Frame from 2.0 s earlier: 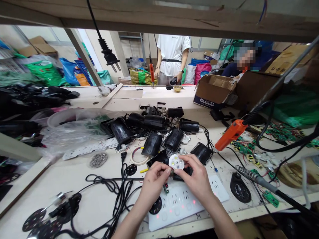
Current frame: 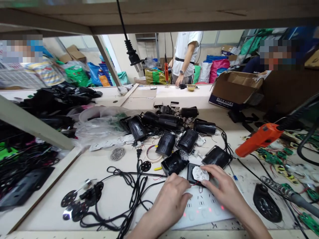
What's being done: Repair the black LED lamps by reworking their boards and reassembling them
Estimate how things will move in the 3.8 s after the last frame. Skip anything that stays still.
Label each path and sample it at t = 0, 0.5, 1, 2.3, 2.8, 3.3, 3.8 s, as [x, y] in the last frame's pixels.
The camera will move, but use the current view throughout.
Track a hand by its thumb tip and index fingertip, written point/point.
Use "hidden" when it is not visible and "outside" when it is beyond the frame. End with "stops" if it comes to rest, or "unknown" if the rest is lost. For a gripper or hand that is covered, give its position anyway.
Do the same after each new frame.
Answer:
black perforated disc: [146, 166] [146, 165] [146, 165] [152, 169] [149, 170] [192, 170] [205, 184]
left hand: [188, 194]/[192, 192] [149, 169]/[145, 162] [147, 169]/[143, 163] [147, 171]/[158, 166] [148, 164]/[151, 167] [188, 170]/[185, 164] [207, 198]/[204, 171]
right hand: [204, 178]/[200, 169] [204, 178]/[200, 169] [204, 177]/[200, 168] [207, 178]/[203, 167] [207, 177]/[203, 166] [209, 176]/[204, 177] [210, 179]/[212, 190]

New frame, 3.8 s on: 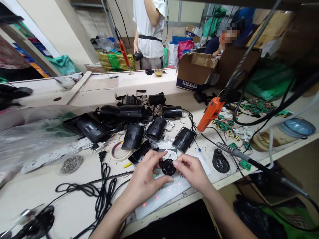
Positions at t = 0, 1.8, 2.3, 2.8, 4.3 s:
black perforated disc: [168, 167] [178, 181] hidden hidden hidden
orange electric screwdriver: [210, 114] [213, 127] [212, 128] [198, 133] [128, 206]
left hand: [172, 178]/[169, 155] [176, 197]/[180, 174] unknown
right hand: [174, 161]/[178, 169] [228, 127]/[198, 120] [231, 128]/[197, 121] [216, 138]/[183, 128] [117, 213]/[123, 193]

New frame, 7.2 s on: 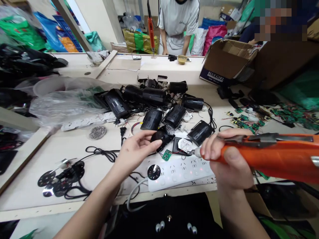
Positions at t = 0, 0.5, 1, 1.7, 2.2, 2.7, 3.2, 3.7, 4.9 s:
black perforated disc: [159, 139] [187, 143] [186, 144] [186, 145] [186, 146] [186, 145] [185, 145] [185, 146] [184, 144]
orange electric screwdriver: hidden hidden [288, 99] [271, 112] hidden [241, 112] [229, 106] [217, 110] hidden
left hand: [164, 142]/[158, 134] [191, 150]/[188, 137] [190, 150]/[189, 140] [189, 151]/[188, 141] [189, 151]/[190, 143] [188, 151]/[190, 142] [184, 152]/[188, 143] [186, 151]/[191, 137] [189, 152]/[185, 141]
right hand: [229, 149]/[227, 137] [244, 134]/[237, 125] [236, 126]/[221, 112] [229, 127]/[224, 117] [225, 127]/[215, 117] [212, 123]/[209, 116] [201, 120]/[202, 115] [186, 123]/[194, 116] unknown

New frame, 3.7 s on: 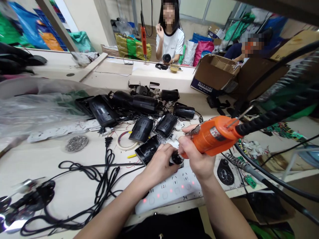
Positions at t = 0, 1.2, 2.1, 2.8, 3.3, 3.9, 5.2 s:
round white LED board with motor: hidden [178, 162] [150, 160] [146, 148] [156, 147] [143, 156] [141, 157]
black perforated disc: [177, 158] [176, 155] [156, 142] hidden hidden hidden hidden
orange electric screwdriver: [212, 137] hidden [230, 123] stops
open black lamp housing: [148, 150] [148, 150] [148, 150] [148, 150] [154, 153] [138, 162] [140, 162]
small green circuit board: hidden hidden [151, 179] [159, 171] [168, 169] hidden hidden
left hand: [178, 163]/[183, 148] [181, 164]/[177, 153] [150, 154]/[151, 139] [140, 160]/[141, 159] [158, 165]/[153, 150] [147, 170]/[136, 152] [150, 171]/[140, 149]

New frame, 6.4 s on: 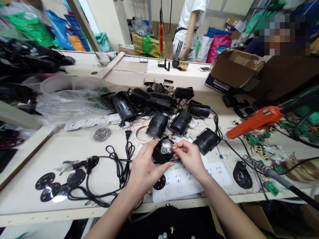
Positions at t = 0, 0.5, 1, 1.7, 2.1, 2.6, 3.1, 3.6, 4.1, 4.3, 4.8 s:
round white LED board with motor: [166, 148] [167, 148] [166, 148] [165, 151] [163, 152] [158, 156] [138, 157] [136, 160] [137, 159] [138, 159] [140, 158]
open black lamp housing: [161, 153] [162, 152] [162, 153] [165, 155] [163, 157] [155, 158] [132, 161] [132, 161] [135, 159] [137, 158] [138, 158]
small green circuit board: hidden [183, 162] hidden hidden hidden [178, 166] [157, 170] [142, 174] [137, 174] [135, 175] [138, 174]
left hand: [171, 161]/[159, 141] [171, 160]/[161, 141] [171, 159]/[159, 141] [172, 160]/[165, 138] [170, 161]/[163, 141] [160, 175]/[150, 149] [132, 173]/[125, 147] [140, 179]/[125, 145] [142, 174]/[123, 146] [142, 174]/[125, 146] [143, 177]/[128, 145]
right hand: [172, 147]/[174, 150] [173, 146]/[175, 147] [172, 146]/[173, 148] [173, 148]/[172, 150] [173, 148]/[169, 151] [178, 169]/[175, 166] [158, 180]/[158, 161] [148, 173]/[139, 168] [147, 171]/[131, 174] [143, 171]/[129, 175] [146, 172]/[133, 173]

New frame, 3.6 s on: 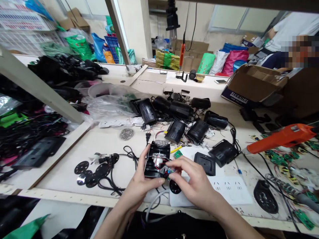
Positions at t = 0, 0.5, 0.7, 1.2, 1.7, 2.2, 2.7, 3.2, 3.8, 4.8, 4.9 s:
round white LED board with motor: [159, 160] [159, 159] [160, 159] [162, 158] [163, 160] [157, 158] [117, 154] [130, 154] [144, 151] [150, 149] [149, 148]
open black lamp housing: [157, 160] [159, 159] [160, 158] [161, 158] [162, 158] [156, 156] [118, 152] [129, 151] [143, 151] [150, 148] [149, 148]
small green circuit board: [168, 172] [162, 172] [161, 173] [162, 172] [164, 172] hidden hidden hidden hidden hidden hidden
black power cord: [127, 169] [127, 169] [127, 169] [127, 169] [127, 169] [127, 169] [144, 174] [144, 175] [152, 176] [156, 179] [156, 178]
left hand: [164, 177]/[149, 145] [164, 173]/[148, 145] [164, 174]/[149, 146] [165, 176]/[152, 146] [162, 173]/[152, 146] [158, 167]/[147, 144] [125, 162]/[112, 141] [135, 159]/[114, 145] [150, 158]/[128, 142] [156, 156]/[140, 140] [154, 156]/[140, 139]
right hand: [173, 172]/[166, 166] [171, 171]/[156, 171] [168, 170]/[155, 172] [169, 171]/[158, 171] [173, 176]/[161, 167] [172, 164]/[168, 149] [147, 155]/[150, 153] [153, 158]/[153, 166] [158, 161]/[158, 167] [163, 164]/[157, 166] [163, 164]/[156, 163]

